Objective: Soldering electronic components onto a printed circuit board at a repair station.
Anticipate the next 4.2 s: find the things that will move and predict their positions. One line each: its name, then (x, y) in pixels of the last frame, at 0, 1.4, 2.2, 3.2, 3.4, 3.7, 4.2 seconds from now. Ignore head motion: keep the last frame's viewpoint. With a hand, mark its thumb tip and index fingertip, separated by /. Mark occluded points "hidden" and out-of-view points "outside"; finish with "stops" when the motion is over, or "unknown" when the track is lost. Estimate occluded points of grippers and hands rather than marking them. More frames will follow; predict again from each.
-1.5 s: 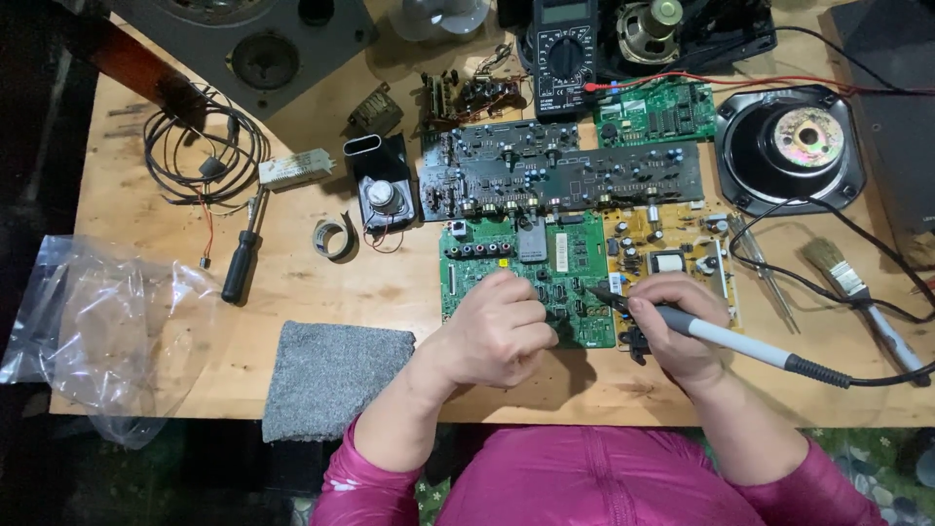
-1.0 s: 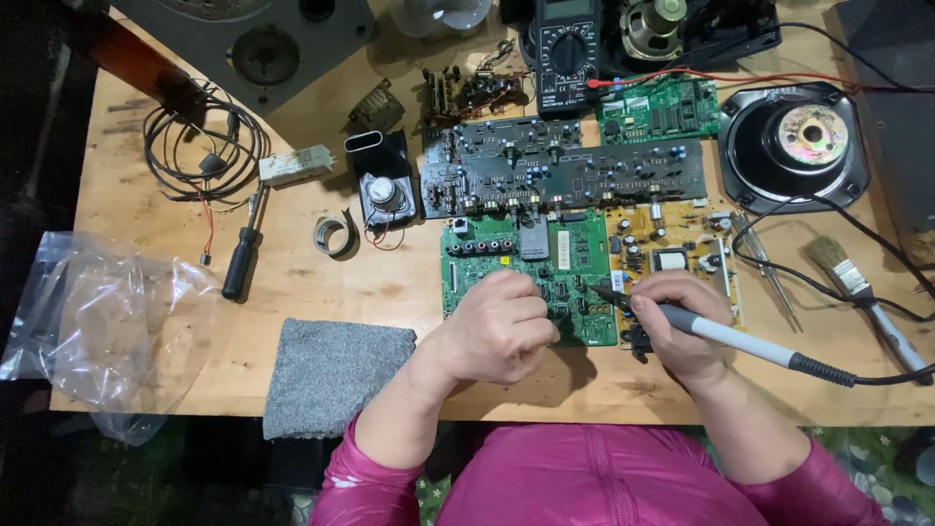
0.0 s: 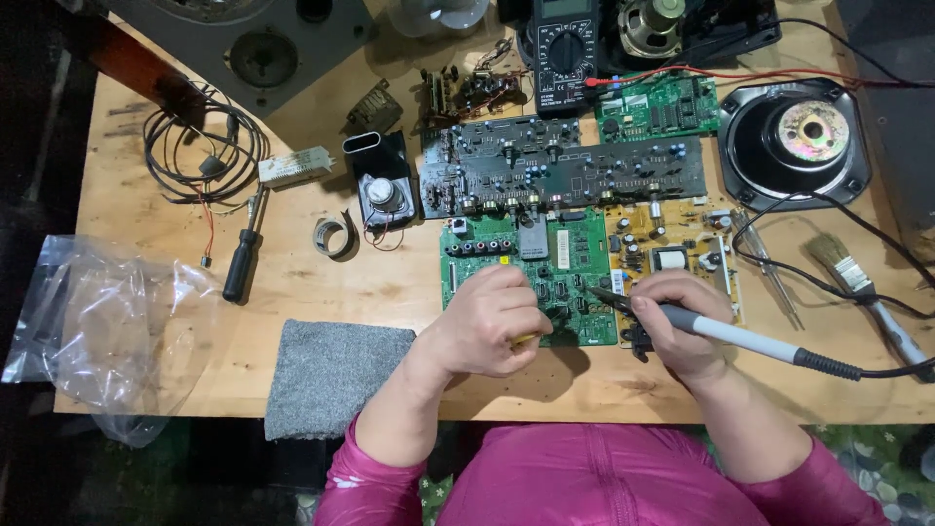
grey soldering iron: (723, 333) (711, 356) (715, 352) (725, 347) stops

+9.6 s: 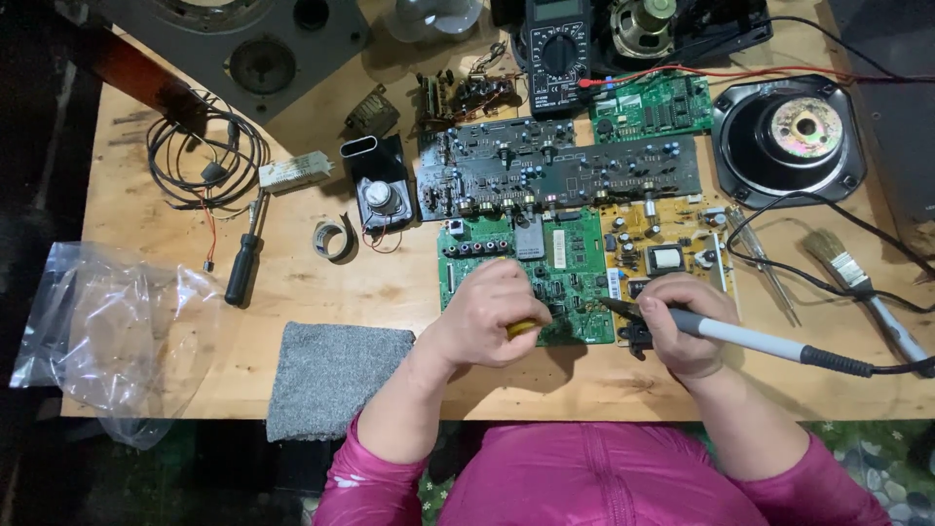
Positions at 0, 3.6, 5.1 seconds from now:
grey soldering iron: (729, 333) hidden (803, 185)
yellow solder wire spool: (520, 326) (509, 295) (532, 215)
left hand: (539, 319)/(541, 321) (520, 282)/(523, 277) (536, 204)/(546, 193)

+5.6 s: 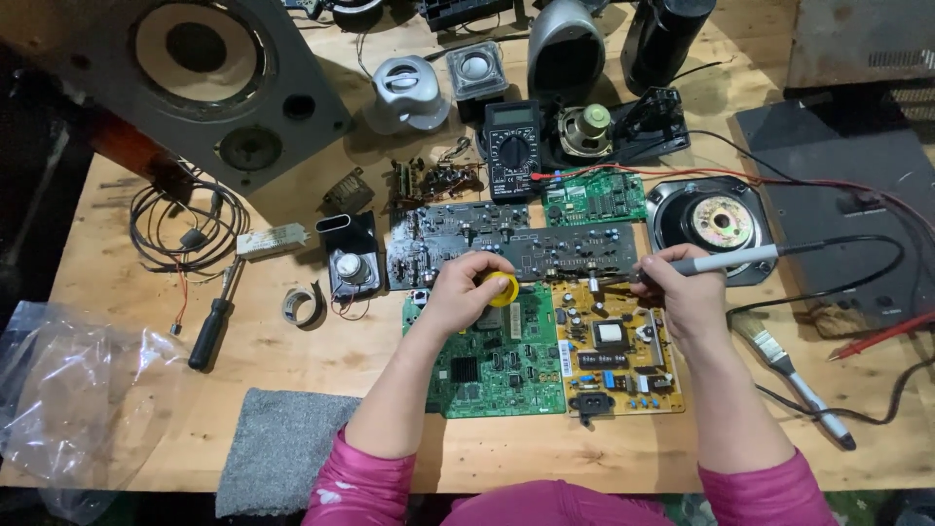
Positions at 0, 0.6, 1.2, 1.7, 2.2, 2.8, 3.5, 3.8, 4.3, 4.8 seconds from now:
grey soldering iron: (720, 260) (744, 302) (638, 363) (633, 364) (666, 351) (652, 351) (679, 321) (671, 321) (689, 322) (696, 323)
yellow solder wire spool: (500, 288) (504, 290) (507, 295) (506, 299) (503, 303) (510, 307) (493, 300) (487, 299) (488, 298) (499, 302)
left hand: (502, 279)/(511, 270) (507, 281)/(514, 272) (510, 288)/(517, 280) (509, 291)/(516, 286) (510, 297)/(515, 290) (515, 303)/(520, 302) (502, 300)/(507, 296) (497, 298)/(501, 295) (497, 295)/(502, 292) (508, 301)/(513, 299)
right hand: (640, 259)/(650, 261) (660, 270)/(666, 288) (582, 315)/(588, 320) (578, 309)/(585, 318) (603, 305)/(603, 317) (591, 304)/(591, 321) (607, 290)/(613, 305) (595, 296)/(600, 304) (611, 289)/(617, 301) (622, 289)/(627, 306)

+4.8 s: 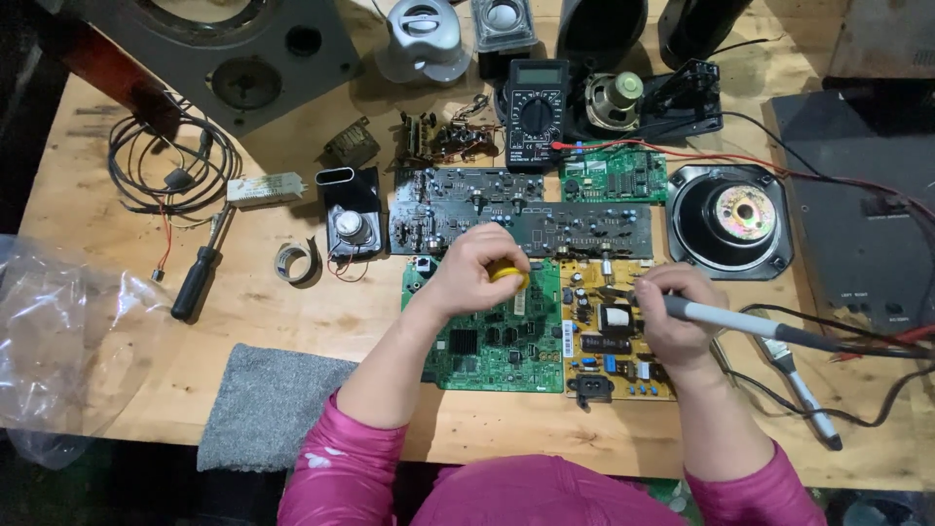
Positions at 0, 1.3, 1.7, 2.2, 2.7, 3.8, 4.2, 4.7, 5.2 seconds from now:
grey soldering iron: (714, 316) (666, 345) (668, 345) (720, 305) (710, 305) (698, 313) (721, 312) (717, 312) (705, 316)
yellow solder wire spool: (510, 276) (523, 282) (522, 282) (518, 284) (525, 287) (530, 311) stops
left hand: (519, 276)/(525, 274) (533, 279)/(538, 275) (533, 279)/(538, 275) (528, 281)/(532, 278) (536, 286)/(540, 282) (543, 310)/(544, 310) stops
right hand: (641, 274)/(643, 292) (605, 296)/(610, 312) (609, 296)/(614, 312) (645, 273)/(649, 291) (635, 274)/(639, 291) (626, 281)/(630, 294) (639, 280)/(642, 297) (636, 281)/(640, 299) (625, 289)/(630, 304)

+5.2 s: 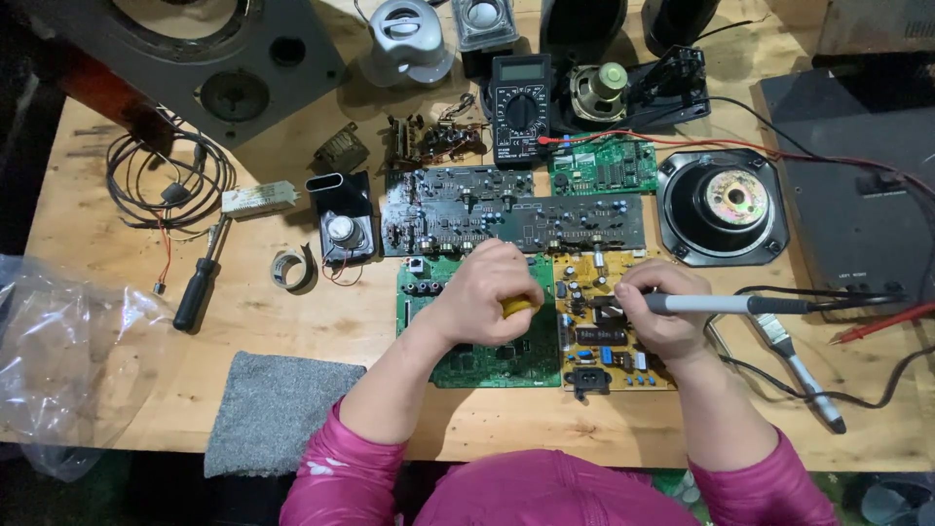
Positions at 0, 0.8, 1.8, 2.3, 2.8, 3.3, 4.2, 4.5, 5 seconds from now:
grey soldering iron: (695, 304) (676, 327) (679, 316) (697, 310) (687, 311) (693, 316) (697, 312) (681, 316) (680, 311)
yellow solder wire spool: (517, 305) (519, 304) (517, 307) (513, 305) (517, 306) (493, 290) (497, 295) stops
left hand: (530, 305)/(532, 307) (533, 303)/(534, 305) (532, 305)/(531, 309) (530, 304)/(530, 310) (531, 304)/(531, 309) (507, 292)/(508, 294) (510, 296)/(512, 296) stops
right hand: (615, 280)/(621, 295) (607, 294)/(611, 309) (604, 289)/(609, 306) (618, 283)/(620, 302) (611, 287)/(615, 306) (608, 290)/(611, 306) (611, 290)/(614, 304) (601, 292)/(605, 307) (600, 292)/(607, 309)

